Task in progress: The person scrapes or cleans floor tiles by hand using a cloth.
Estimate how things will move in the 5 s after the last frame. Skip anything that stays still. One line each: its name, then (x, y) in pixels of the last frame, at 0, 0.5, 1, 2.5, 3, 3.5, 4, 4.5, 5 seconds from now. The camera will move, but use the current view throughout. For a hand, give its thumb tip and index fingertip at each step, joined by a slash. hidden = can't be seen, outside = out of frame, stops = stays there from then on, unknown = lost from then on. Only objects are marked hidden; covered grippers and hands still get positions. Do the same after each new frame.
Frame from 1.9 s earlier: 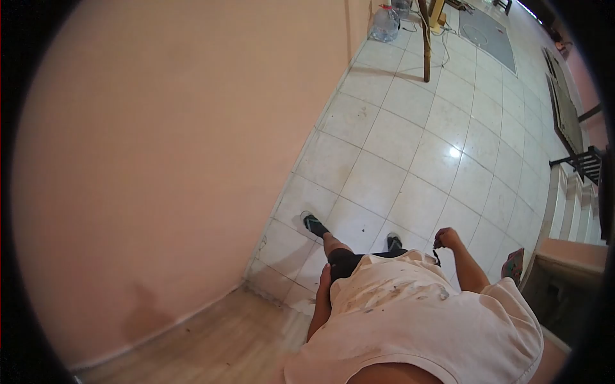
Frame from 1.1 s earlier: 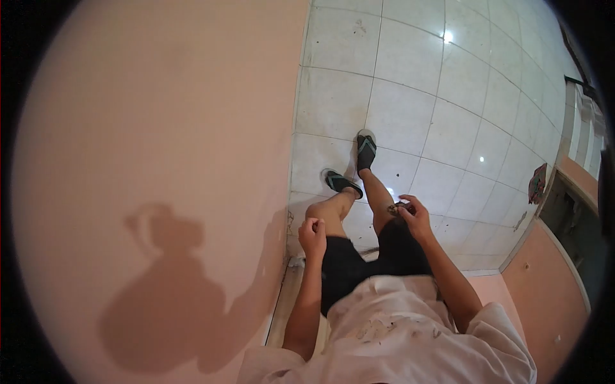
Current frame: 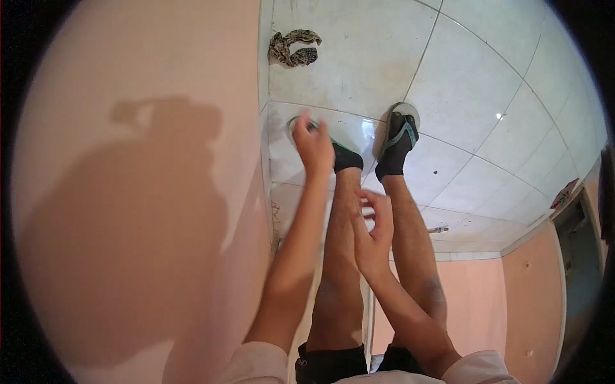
dark patterned cleaning rag: (291, 48) (301, 45) (306, 58) (293, 46) (304, 73) (294, 51) (307, 76) (300, 67) (300, 69)
left hand: (313, 112)/(298, 98) (288, 45)/(283, 36) (305, 78)/(298, 62) (285, 54)/(280, 47) (298, 87)/(296, 77) (290, 49)/(285, 45) (304, 81)/(298, 73) (300, 76)/(292, 66) (304, 76)/(287, 61)
right hand: (353, 209)/(359, 192) (362, 200)/(363, 188) (368, 189)/(370, 175) (371, 180)/(373, 165) (363, 169)/(366, 156) (352, 179)/(355, 166) (336, 188)/(338, 176) (350, 177)/(351, 165) (346, 178)/(346, 168)

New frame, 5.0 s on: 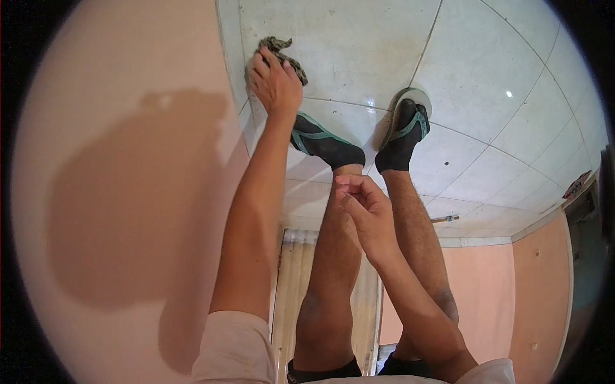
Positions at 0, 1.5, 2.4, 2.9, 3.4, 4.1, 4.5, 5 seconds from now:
dark patterned cleaning rag: (281, 58) (300, 86) (293, 71) (288, 60) (296, 75) (294, 72) (291, 64) (291, 63)
left hand: (288, 65)/(264, 50) (311, 100)/(289, 80) (307, 86)/(280, 68) (294, 61)/(264, 50) (310, 90)/(282, 74) (309, 95)/(283, 77) (297, 71)/(267, 60) (296, 66)/(264, 56)

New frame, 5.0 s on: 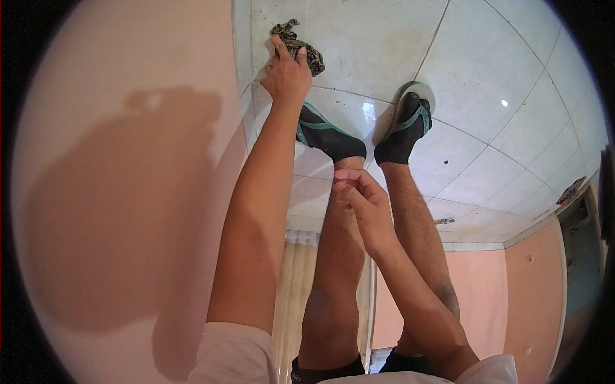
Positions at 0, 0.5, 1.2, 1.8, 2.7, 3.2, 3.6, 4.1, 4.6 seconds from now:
dark patterned cleaning rag: (298, 48) (297, 47) (311, 63) (306, 60) (303, 59) (302, 58) (292, 50) (295, 51) (299, 50)
left hand: (304, 51)/(271, 39) (304, 74)/(282, 51) (288, 35)/(279, 37) (282, 37)/(276, 41) (285, 52)/(281, 56) (286, 52)/(281, 55) (268, 23)/(263, 29) (269, 23)/(265, 27) (268, 27)/(268, 32)
right hand: (344, 185)/(339, 175) (346, 187)/(341, 176) (354, 177)/(349, 167) (345, 176)/(340, 165) (359, 169)/(353, 156) (355, 178)/(353, 165) (355, 182)/(353, 170) (361, 178)/(357, 167) (365, 177)/(360, 166)

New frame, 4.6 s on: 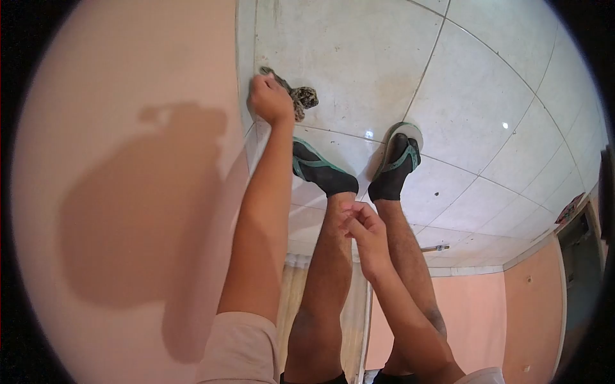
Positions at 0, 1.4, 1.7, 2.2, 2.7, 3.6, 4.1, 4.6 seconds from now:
dark patterned cleaning rag: (297, 96) (299, 88) (299, 87) (307, 89) (304, 88) (300, 86) (306, 78) (307, 80)
left hand: (270, 74)/(269, 78) (269, 69)/(270, 75) (271, 70)/(272, 76) (270, 70)/(274, 73) (266, 68)/(268, 75) (265, 58)/(264, 68) stops
right hand: (346, 217)/(343, 206) (358, 212)/(356, 200) (357, 211)/(354, 196) (359, 211)/(357, 198) (376, 210)/(373, 196) (356, 205)/(354, 195) (358, 200)/(354, 192) (361, 200)/(356, 190)

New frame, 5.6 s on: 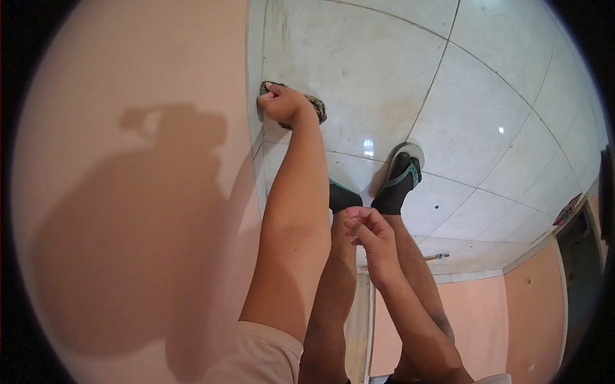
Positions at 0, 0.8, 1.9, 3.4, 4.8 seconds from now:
dark patterned cleaning rag: (308, 104) (308, 105) (311, 105) (309, 110) (327, 133)
left hand: (267, 84)/(276, 95) (269, 82)/(276, 97) (264, 83)/(278, 96) (288, 97)/(295, 106) (312, 108)/(305, 113)
right hand: (352, 226)/(349, 215) (326, 230)/(324, 219) unknown

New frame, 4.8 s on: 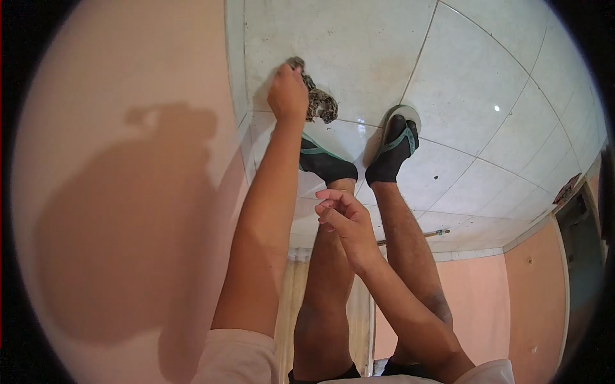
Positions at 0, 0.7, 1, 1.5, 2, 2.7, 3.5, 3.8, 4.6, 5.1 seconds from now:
dark patterned cleaning rag: (314, 96) (315, 96) (321, 100) (316, 101) (331, 114) (327, 108) (314, 99) (326, 102) (324, 102) (318, 97)
left hand: (298, 70)/(290, 77) (296, 72)/(291, 80) (312, 91)/(303, 96) (297, 72)/(291, 80) (316, 100)/(309, 107) (310, 94)/(301, 98) (291, 71)/(283, 80) (313, 90)/(304, 94) (310, 93)/(303, 98) (296, 66)/(289, 77)
right hand: (323, 209)/(321, 195) (322, 213)/(319, 200) (323, 215)/(320, 201) (323, 220)/(320, 206) (328, 219)/(325, 204) (332, 218)/(330, 205) (339, 216)/(335, 202) (340, 214)/(336, 201) (335, 215)/(331, 201) (330, 217)/(328, 205)

